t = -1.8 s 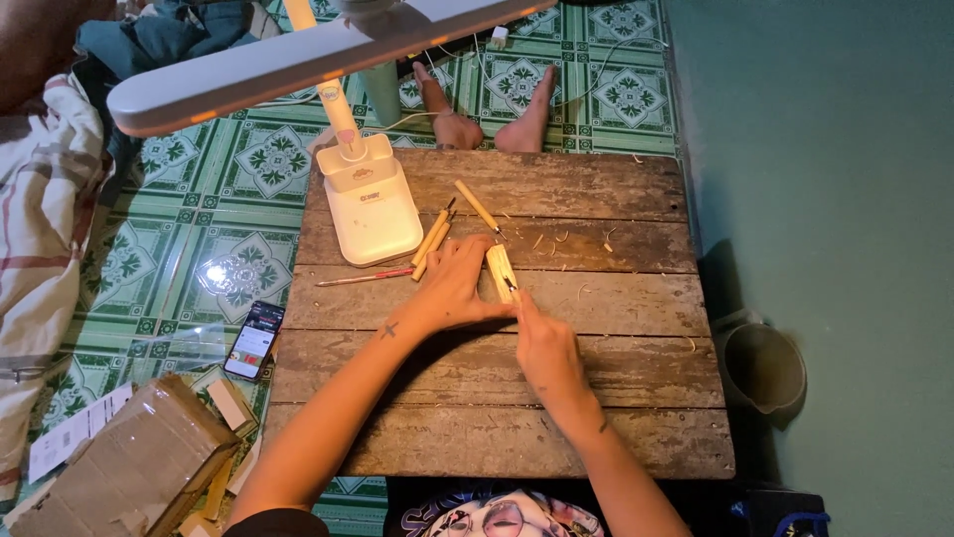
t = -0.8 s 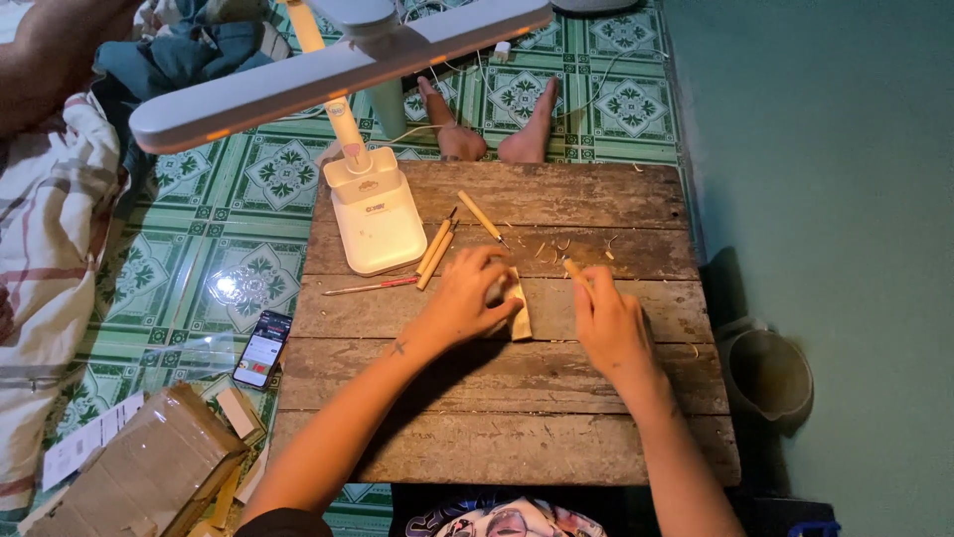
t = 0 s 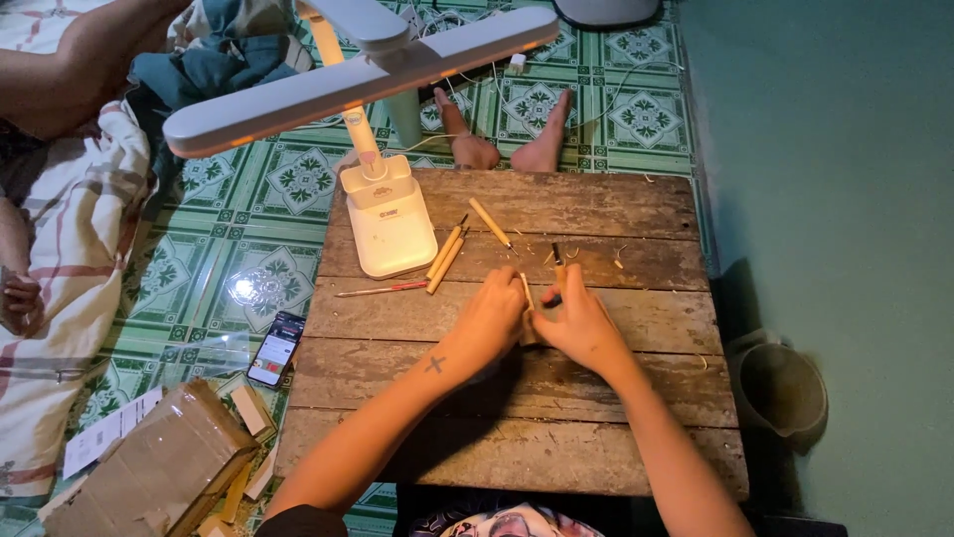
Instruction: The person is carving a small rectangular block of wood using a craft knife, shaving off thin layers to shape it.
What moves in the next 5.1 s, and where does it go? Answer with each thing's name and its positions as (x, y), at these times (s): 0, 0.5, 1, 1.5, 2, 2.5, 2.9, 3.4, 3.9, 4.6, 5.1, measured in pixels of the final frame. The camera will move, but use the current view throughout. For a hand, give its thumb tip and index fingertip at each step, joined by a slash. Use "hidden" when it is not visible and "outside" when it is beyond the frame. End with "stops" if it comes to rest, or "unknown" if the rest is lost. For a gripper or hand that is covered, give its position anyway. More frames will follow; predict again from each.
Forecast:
small pale wood block: (528, 304) (527, 303) (536, 294) (555, 277) (499, 243) (509, 238) (518, 247) (531, 254) (540, 264) (535, 279) (535, 279)
wooden-handled carving knife: (559, 270) (551, 272) (570, 268) (602, 261) (552, 247) (563, 267) (563, 264) (579, 248) (578, 245) (574, 250) (571, 253)
left hand: (518, 311)/(515, 299) (508, 304)/(512, 296) (519, 252)/(509, 249) (575, 250)/(577, 268) (492, 234)/(511, 230) (510, 258)/(506, 228) (524, 269)/(517, 232) (530, 278)/(525, 237) (531, 282)/(529, 252) (521, 291)/(524, 262) (516, 297)/(525, 257)
right hand: (537, 315)/(555, 288) (519, 325)/(548, 291) (548, 309)/(562, 279) (562, 295)/(567, 272) (553, 259)/(546, 259) (554, 267)/(555, 260) (558, 265)/(556, 261) (580, 257)/(571, 257) (579, 248)/(573, 252) (582, 265)/(569, 255) (579, 267)/(569, 259)

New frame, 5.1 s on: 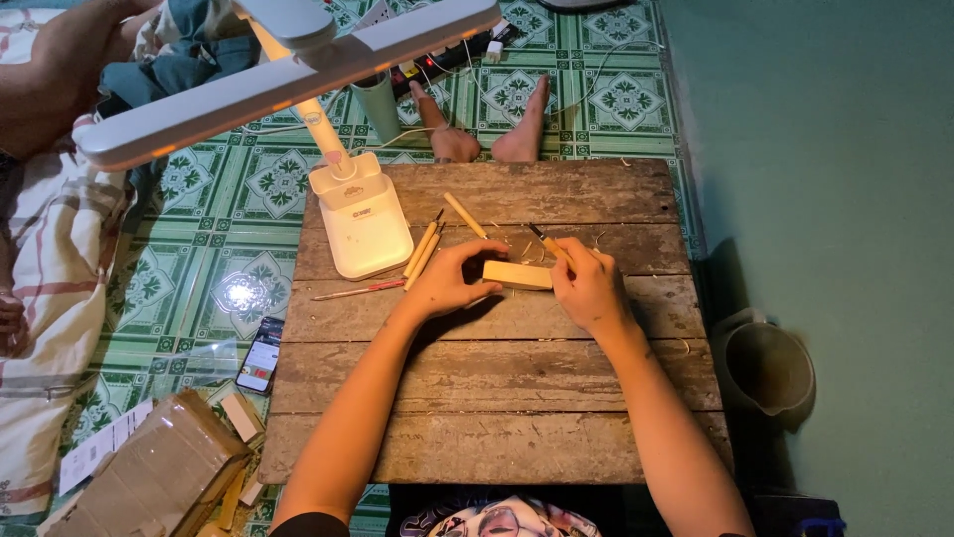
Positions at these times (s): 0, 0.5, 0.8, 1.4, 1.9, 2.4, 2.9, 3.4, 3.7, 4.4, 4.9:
small pale wood block: (517, 274) (515, 274) (514, 263) (506, 249) (494, 252) (490, 244) (489, 238) (477, 230) (472, 229) (450, 222) (458, 229)
wooden-handled carving knife: (552, 246) (541, 266) (545, 251) (549, 253) (534, 266) (531, 275) (525, 277) (521, 280) (521, 277) (511, 273) (493, 267)
left hand: (500, 293)/(507, 252) (502, 283)/(510, 248) (488, 250)/(490, 245) (476, 241)/(479, 221) (461, 234)/(476, 221) (481, 244)/(469, 210) (490, 266)/(473, 206) (482, 257)/(456, 194) (473, 248)/(453, 192) (432, 221)/(451, 202) (446, 231)/(458, 202)
right hand: (561, 259)/(550, 252) (544, 275)/(548, 275) (546, 251)/(544, 261) (537, 254)/(537, 267) (526, 273)/(526, 280) (513, 275)/(517, 275) (504, 279)/(510, 280) (510, 280)/(504, 284) (511, 280)/(502, 275) (516, 281)/(506, 269) (490, 274)/(482, 254)

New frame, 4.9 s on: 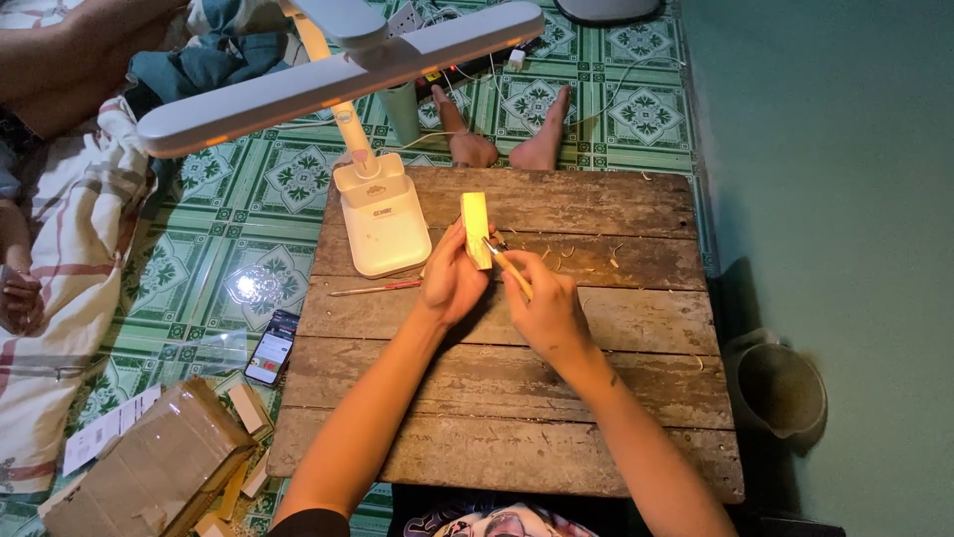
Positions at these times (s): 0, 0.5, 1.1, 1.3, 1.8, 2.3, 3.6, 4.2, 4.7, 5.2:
small pale wood block: (475, 230) (497, 237) (507, 245) (501, 243) (502, 245) (498, 241) (447, 228) (429, 233) (440, 238) (491, 248)
wooden-handled carving knife: (511, 270) (526, 255) (544, 261) (538, 270) (530, 274) (539, 270) (548, 256) (549, 256) (542, 258) (554, 256)
left hand: (463, 231)/(476, 203) (485, 238)/(492, 208) (495, 245)/(501, 214) (492, 242)/(496, 213) (489, 242)/(492, 219) (488, 241)/(490, 214) (430, 229)/(454, 223) (409, 217)/(431, 229) (424, 221)/(449, 228) (492, 249)/(481, 210)
right hand: (508, 276)/(501, 256) (524, 258)/(517, 238) (544, 266)/(535, 242) (534, 270)/(526, 250) (527, 275)/(519, 256) (534, 266)/(529, 245) (546, 260)/(540, 238) (543, 258)/(538, 235) (539, 262)/(533, 240) (552, 262)/(546, 236)

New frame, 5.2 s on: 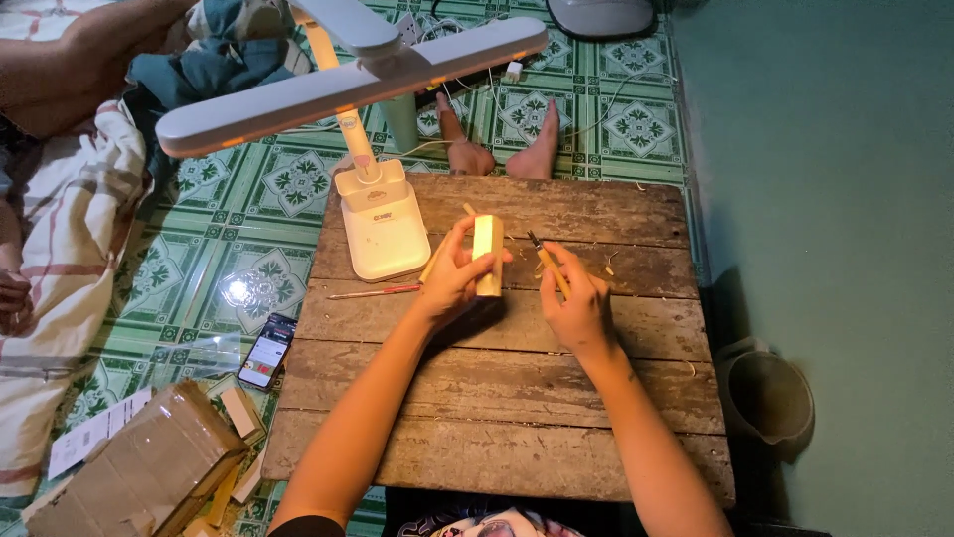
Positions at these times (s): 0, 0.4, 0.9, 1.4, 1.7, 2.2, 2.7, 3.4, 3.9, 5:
small pale wood block: (487, 255) (513, 275) (512, 285) stops
wooden-handled carving knife: (550, 264) (542, 274) (536, 301) (522, 314) (525, 314) (528, 316) (526, 313) (527, 313) (523, 310) (519, 301)
left hand: (489, 256)/(478, 217) (520, 282)/(509, 235) (512, 283)/(500, 253) (506, 285)/(498, 257) (501, 289)/(500, 252) (519, 330)/(505, 252) stops
right hand: (548, 269)/(542, 244) (541, 281)/(528, 257) (539, 313)/(530, 292) (532, 328)/(522, 306) (537, 343)/(525, 308) (537, 346)/(530, 311) (537, 349)/(529, 308) (542, 350)/(527, 309) (536, 347)/(526, 305) (531, 335)/(520, 297)

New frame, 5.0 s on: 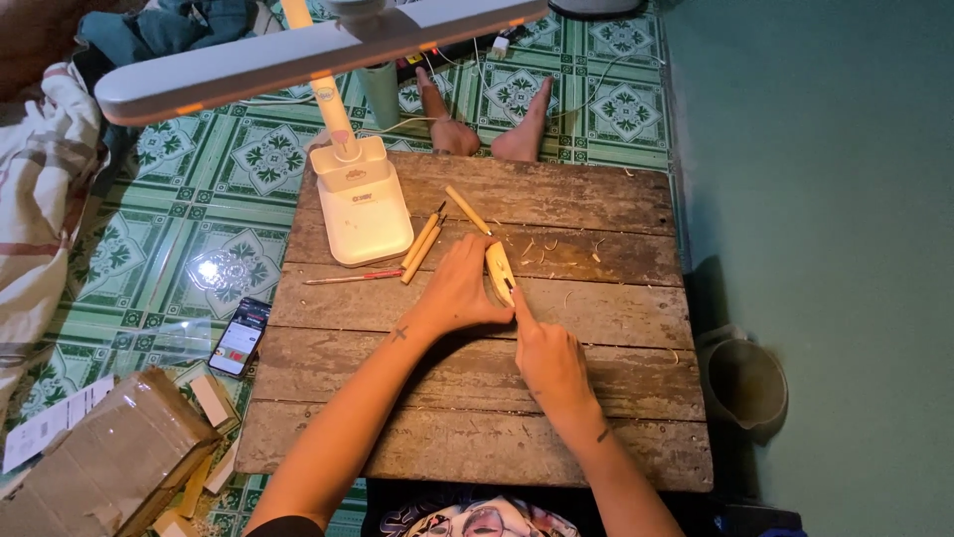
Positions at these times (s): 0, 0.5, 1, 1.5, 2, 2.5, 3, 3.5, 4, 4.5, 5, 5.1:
wooden-handled carving knife: (513, 292) (508, 288) (510, 287) (524, 293) (533, 282) (519, 261) (516, 262) (547, 257) (564, 258) (548, 252) (529, 259) (528, 264)
left hand: (511, 316)/(494, 243) (513, 312)/(493, 243) (513, 303)/(493, 244) (509, 315)/(494, 244) (512, 318)/(498, 242) (503, 322)/(501, 236) (503, 320)/(503, 236) (505, 322)/(505, 240) (513, 303)/(495, 220) (509, 299)/(492, 221) stops
right hand: (524, 326)/(514, 287) (518, 321)/(511, 284) (518, 318)/(510, 281) (532, 303)/(520, 283) (544, 294)/(527, 301) (498, 280)/(506, 265) (503, 267)/(507, 271) (526, 256)/(529, 257) (569, 269)/(570, 261) (547, 260)/(544, 251) (535, 274)/(530, 261) (532, 275)/(527, 264)

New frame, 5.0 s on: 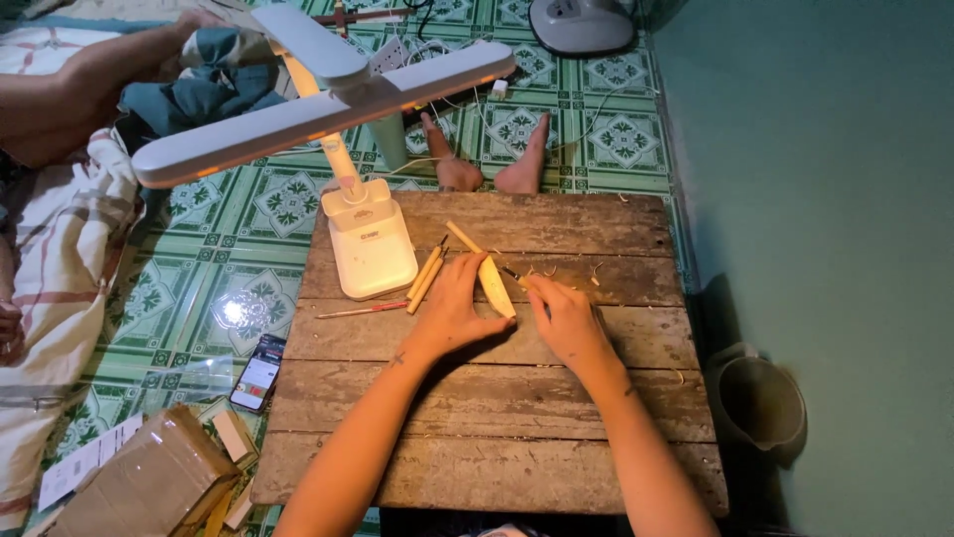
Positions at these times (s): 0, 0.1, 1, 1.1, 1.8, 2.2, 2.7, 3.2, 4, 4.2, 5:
wooden-handled carving knife: (525, 282) (524, 287) (508, 293) (516, 285) (555, 271) (535, 287) (519, 320) (514, 319) (512, 291) (515, 298) (512, 310)
right hand: (531, 296)/(526, 283) (529, 298)/(523, 287) (512, 297)/(502, 290) (519, 290)/(510, 286) (557, 278)/(551, 256) (537, 301)/(529, 276) (521, 336)/(521, 315) (519, 337)/(521, 313) (516, 316)/(521, 289) (518, 320)/(522, 296) (518, 331)/(520, 308)

